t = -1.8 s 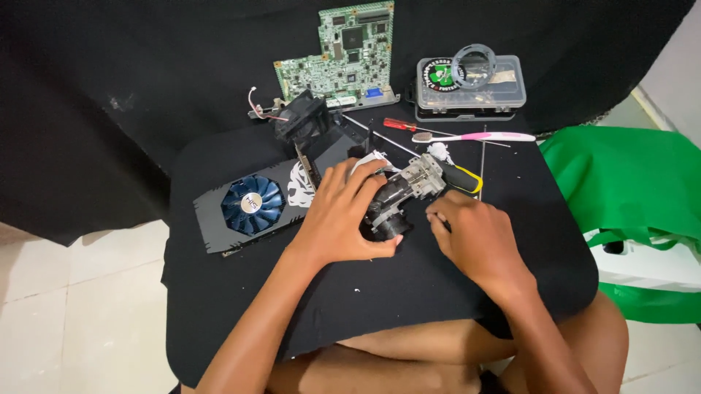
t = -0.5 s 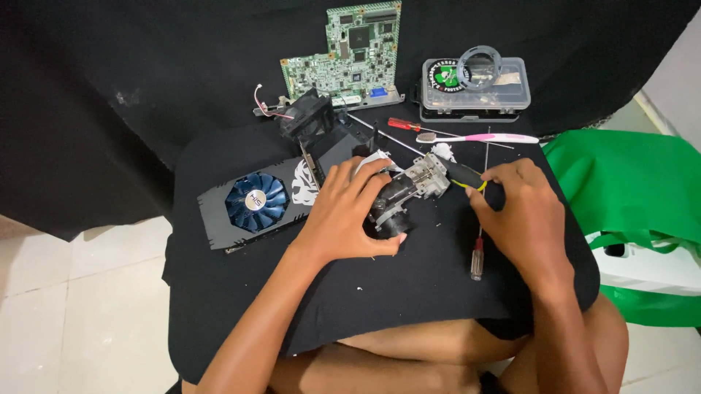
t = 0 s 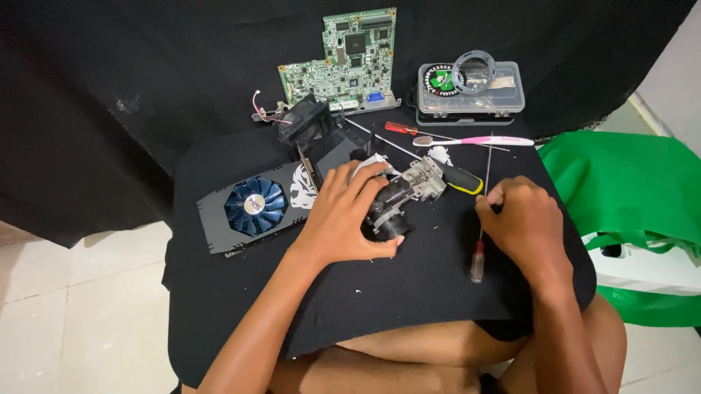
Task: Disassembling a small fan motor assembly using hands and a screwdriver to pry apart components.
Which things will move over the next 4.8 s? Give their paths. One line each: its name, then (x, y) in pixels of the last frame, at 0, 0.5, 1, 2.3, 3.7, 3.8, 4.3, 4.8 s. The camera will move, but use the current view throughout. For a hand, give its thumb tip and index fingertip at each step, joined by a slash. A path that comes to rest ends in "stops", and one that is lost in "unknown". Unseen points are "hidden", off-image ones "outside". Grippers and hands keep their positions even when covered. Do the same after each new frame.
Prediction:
long red-handled screwdriver: (423, 134) (417, 132) (414, 75) (552, 207) (532, 203) (532, 204) (534, 208) (547, 217)
left hand: (401, 239)/(387, 187) (401, 241)/(387, 188) (399, 239)/(383, 187) (403, 249)/(388, 185) (408, 217)/(403, 217) stops
right hand: (480, 204)/(493, 204) (424, 131)/(420, 124) (424, 80)/(427, 75) (602, 195)/(593, 196) (582, 196)/(568, 197) (582, 197)/(570, 196) (584, 202)/(576, 198) (603, 218)/(610, 208)

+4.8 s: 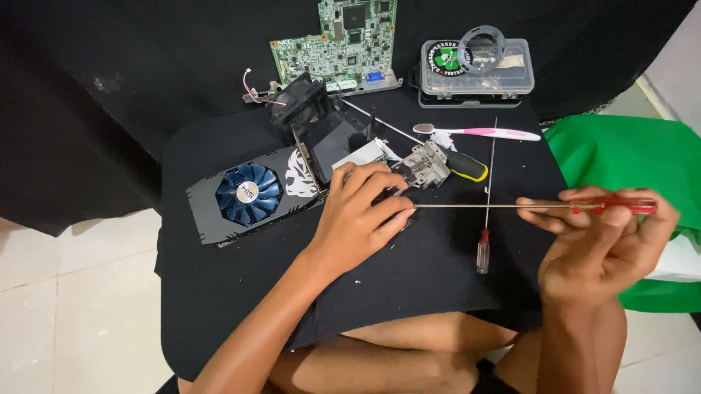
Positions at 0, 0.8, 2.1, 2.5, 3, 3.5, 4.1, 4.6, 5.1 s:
long red-handled screwdriver: (564, 206) (566, 205) (561, 204) (545, 226) (538, 239) (531, 241) (534, 255) (538, 262) (531, 260)
left hand: (408, 203)/(406, 209) (409, 203)/(408, 209) (400, 229)/(385, 156) (398, 228)/(391, 165) (396, 219)/(387, 157) stops
right hand: (623, 207)/(630, 196) (628, 204)/(626, 197) (617, 203)/(616, 196) (596, 230)/(609, 223) (584, 253)/(608, 249) (573, 260)/(594, 253) (571, 281)/(599, 271) (574, 285)/(601, 280) (560, 277)/(593, 277)

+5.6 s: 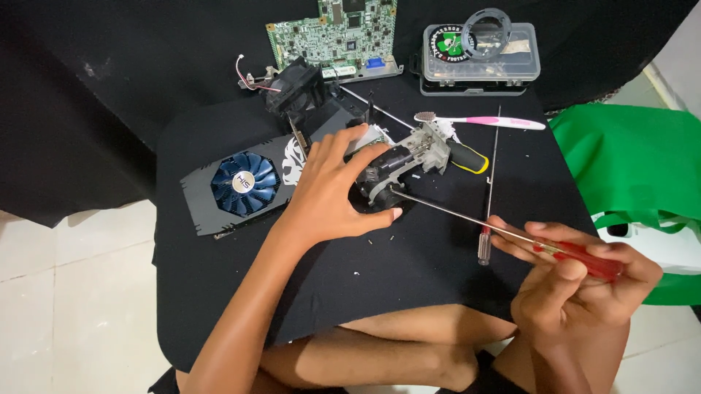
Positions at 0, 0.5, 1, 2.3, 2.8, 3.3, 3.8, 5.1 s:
long red-handled screwdriver: (532, 241) (530, 241) (511, 263) (476, 288) (495, 272) (483, 281) (487, 279) (496, 258)
left hand: (396, 211)/(389, 147) (396, 212)/(389, 147) (396, 209)/(388, 147) (394, 207)/(387, 144) (394, 207)/(385, 144) (394, 205)/(384, 144) (401, 203)/(385, 140) (408, 202)/(386, 146)
right hand: (566, 258)/(598, 256) (565, 255)/(595, 255) (537, 280)/(593, 284) (493, 337)/(513, 322) (524, 319)/(549, 295) (515, 315)/(517, 306) (522, 306)/(520, 339) (543, 278)/(516, 280)

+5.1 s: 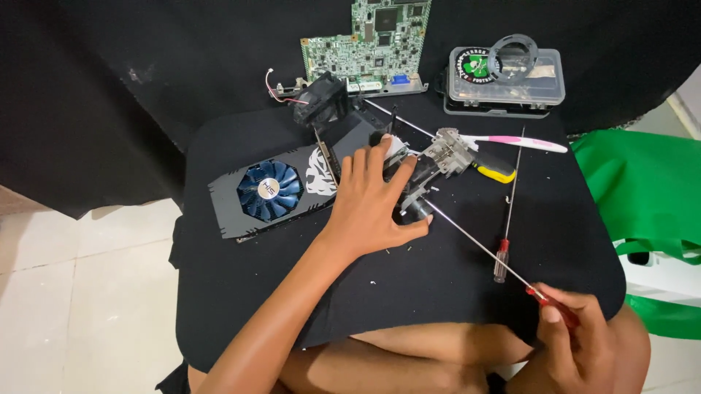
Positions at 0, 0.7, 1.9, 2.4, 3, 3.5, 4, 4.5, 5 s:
long red-handled screwdriver: (517, 277) (515, 279) (506, 277) (509, 269) (514, 268) (516, 274) (506, 275) (497, 279) (494, 272)
right hand: (565, 300)/(536, 301) (545, 310)/(547, 299) (526, 294)/(522, 299) (525, 274)/(526, 283) (540, 279)/(525, 300) (560, 279)/(526, 297) (529, 294)/(518, 299) (508, 301)/(505, 294) (504, 294)/(526, 280)

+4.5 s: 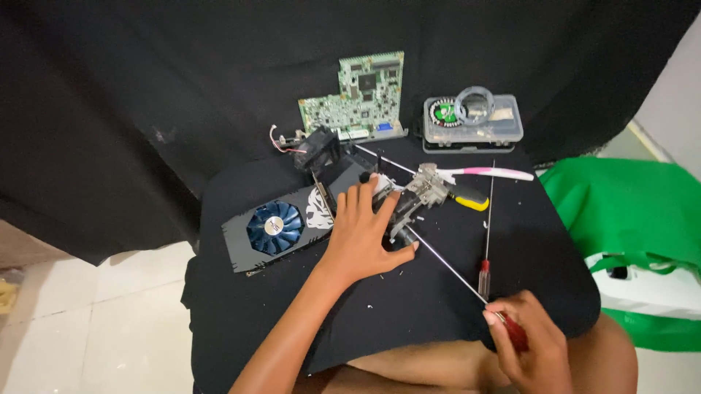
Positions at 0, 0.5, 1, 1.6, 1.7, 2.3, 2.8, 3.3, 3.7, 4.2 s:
long red-handled screwdriver: (479, 297) (479, 292) (494, 288) (490, 291) (492, 293) (492, 288) (586, 143) (521, 254) (473, 234) (471, 232)
left hand: (417, 244)/(396, 193) (417, 243)/(395, 192) (416, 245)/(396, 198) (416, 245)/(396, 197) (416, 244)/(396, 197) (415, 243)/(395, 198) (421, 243)/(394, 186) (384, 210)/(380, 194) stops
right hand: (490, 317)/(487, 310) (490, 312)/(509, 298) (524, 300)/(507, 311) (519, 304)/(500, 324) (503, 315)/(508, 304) (507, 308)/(500, 308) (602, 151)/(607, 149) (529, 245)/(541, 253) (477, 222)/(491, 232) (476, 220)/(492, 232)

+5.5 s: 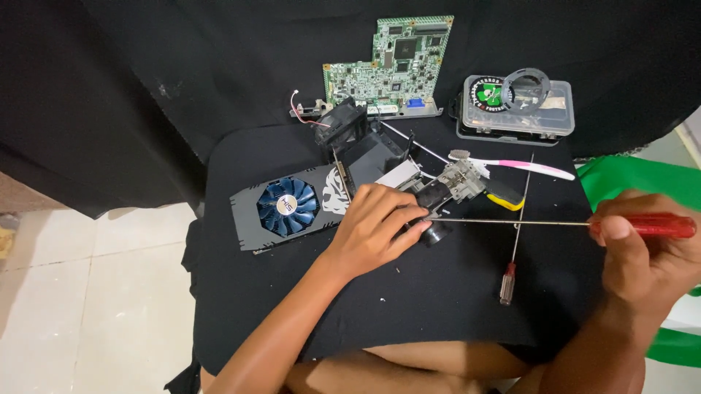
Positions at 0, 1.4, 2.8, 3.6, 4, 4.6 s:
long red-handled screwdriver: (575, 223) (556, 226) (523, 277) (523, 295) (515, 315) (510, 315)
black and grey fan motor assembly with lens: (428, 194) (430, 194) (430, 198) (436, 197) (439, 197) (422, 172)
left hand: (427, 222)/(422, 211) (419, 212)/(417, 214) (416, 211)/(405, 223) (417, 246)/(440, 202) (417, 238)/(438, 192) (412, 213)/(438, 183)
right hand: (608, 215)/(603, 226) (579, 212)/(573, 224) (542, 300)/(548, 298) (541, 313)/(541, 312) (528, 329)/(529, 329) (517, 332)/(522, 326)

